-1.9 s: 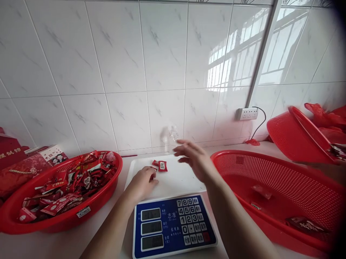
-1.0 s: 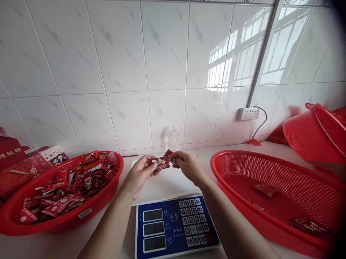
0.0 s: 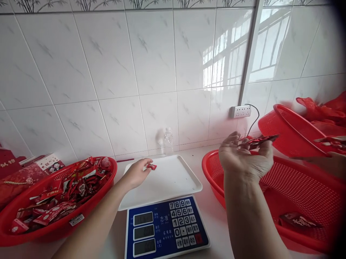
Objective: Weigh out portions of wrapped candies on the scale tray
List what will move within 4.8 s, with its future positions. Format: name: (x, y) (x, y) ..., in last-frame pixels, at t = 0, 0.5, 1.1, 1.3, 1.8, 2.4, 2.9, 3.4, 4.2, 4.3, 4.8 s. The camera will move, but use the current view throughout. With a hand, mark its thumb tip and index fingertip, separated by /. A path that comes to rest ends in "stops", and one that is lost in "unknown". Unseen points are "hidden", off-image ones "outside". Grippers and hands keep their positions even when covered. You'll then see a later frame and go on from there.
dark red candy packet with white lettering: (261, 140) (269, 197) stops
red candy with white label: (249, 145) (257, 206) stops
left hand: (151, 169)/(154, 163) (152, 172)/(156, 172) (156, 169)/(152, 160) (150, 169)/(150, 168) (151, 172)/(153, 169) (127, 173)/(129, 173) (99, 197)/(106, 181) unknown
right hand: (268, 139)/(255, 140) (205, 132)/(203, 129) (154, 164)/(155, 172) (149, 169)/(152, 173) (206, 135)/(209, 130) (184, 139)/(183, 139) (178, 142)/(176, 140) (175, 143)/(173, 142) (169, 146)/(169, 144) (169, 146)/(169, 144) (160, 154)/(158, 152)

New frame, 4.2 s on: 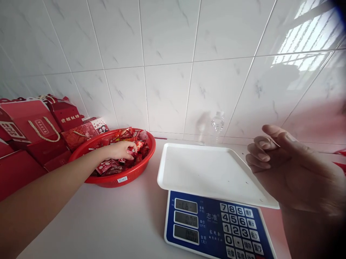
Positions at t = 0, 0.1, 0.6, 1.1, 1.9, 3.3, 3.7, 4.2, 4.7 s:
small bright red candy with gold print: hidden hidden hidden (229, 156) (220, 165) (214, 168) (216, 166) stops
red and white patterned candy packet: hidden hidden (135, 134) (216, 180) (192, 164) hidden hidden (194, 181) (192, 166)
small dark red candy: hidden hidden hidden hidden hidden hidden hidden (198, 155) (211, 154)
left hand: (134, 160)/(135, 155) (132, 158)/(133, 153) (148, 142)/(144, 135) (226, 173)/(221, 155) (194, 148)/(187, 143) (188, 167)/(197, 171) (189, 166)/(199, 168) (200, 157)/(196, 147) (195, 156)/(192, 142)
right hand: (275, 133)/(266, 130) (275, 134)/(265, 131) (249, 142)/(238, 138) (223, 150)/(218, 151) (220, 157)/(212, 151) (223, 169)/(211, 168) (217, 167)/(208, 166) (225, 160)/(214, 154) (217, 156)/(210, 155)

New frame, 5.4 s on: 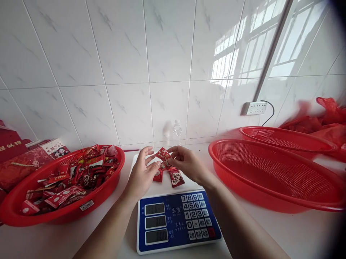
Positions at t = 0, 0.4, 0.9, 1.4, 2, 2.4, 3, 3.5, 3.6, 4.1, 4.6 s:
red and white patterned candy packet: (164, 156) (166, 170) (169, 175) (167, 176) stops
small red and gold candy: hidden hidden hidden hidden hidden hidden hidden (86, 158) (93, 154) (169, 157) (180, 154)
small red and black candy: hidden hidden hidden hidden hidden hidden hidden hidden hidden (158, 158) (147, 154)
left hand: (159, 160)/(156, 149) (161, 177)/(165, 182) (171, 179)/(177, 174) (168, 176)/(167, 166) (106, 176)/(108, 171) (100, 193)/(108, 169) (96, 188)/(105, 183) (92, 161)/(93, 157) (98, 153)/(98, 150) (160, 153)/(157, 152) (144, 152)/(140, 153)
right hand: (168, 160)/(166, 153) (169, 167)/(166, 165) (178, 175)/(169, 169) (202, 140)/(216, 118) (176, 154)/(172, 150) (174, 156)/(169, 153) (185, 149)/(180, 134) (186, 146)/(181, 137) (180, 150)/(175, 143) (168, 163)/(162, 156) (183, 157)/(179, 156)

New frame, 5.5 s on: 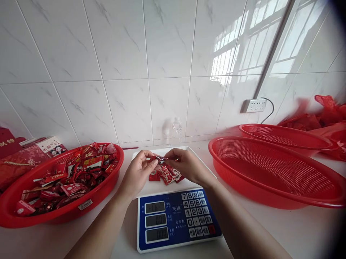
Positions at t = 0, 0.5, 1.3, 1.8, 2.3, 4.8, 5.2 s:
small red and black candy: (161, 160) (172, 164) (160, 163) stops
left hand: (157, 159)/(156, 159) (161, 164)/(163, 168) (149, 164)/(147, 154) (152, 178)/(155, 171) (171, 176)/(167, 160) (109, 189)/(107, 187) (98, 178)/(104, 170)
right hand: (168, 161)/(164, 161) (183, 163)/(178, 163) (228, 125)/(237, 108) (171, 178)/(164, 184) (184, 165)/(178, 165) (178, 148)/(174, 139) (176, 149)/(171, 142)

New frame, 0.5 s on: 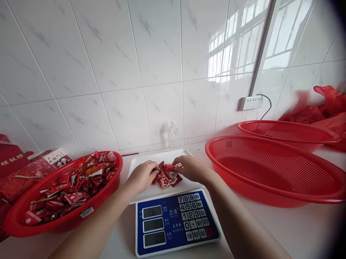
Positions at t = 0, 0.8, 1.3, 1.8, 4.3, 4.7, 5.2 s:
small red and black candy: (169, 168) (157, 168) stops
left hand: (156, 169)/(159, 173) (144, 170)/(143, 160) (147, 183)/(150, 176) (165, 180)/(163, 164) (109, 196)/(108, 194) (98, 186)/(104, 178) unknown
right hand: (178, 167)/(173, 167) (211, 129)/(217, 112) (165, 183)/(159, 189) (179, 168)/(174, 169) (167, 153)/(163, 145) (165, 155)/(161, 148) (163, 158)/(160, 152)

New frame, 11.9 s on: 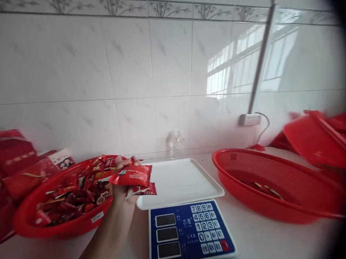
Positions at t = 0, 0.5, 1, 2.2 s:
large red snack packet: hidden hidden (157, 172) (183, 170)
handful of red and white candy packets: hidden hidden (163, 188) (158, 182)

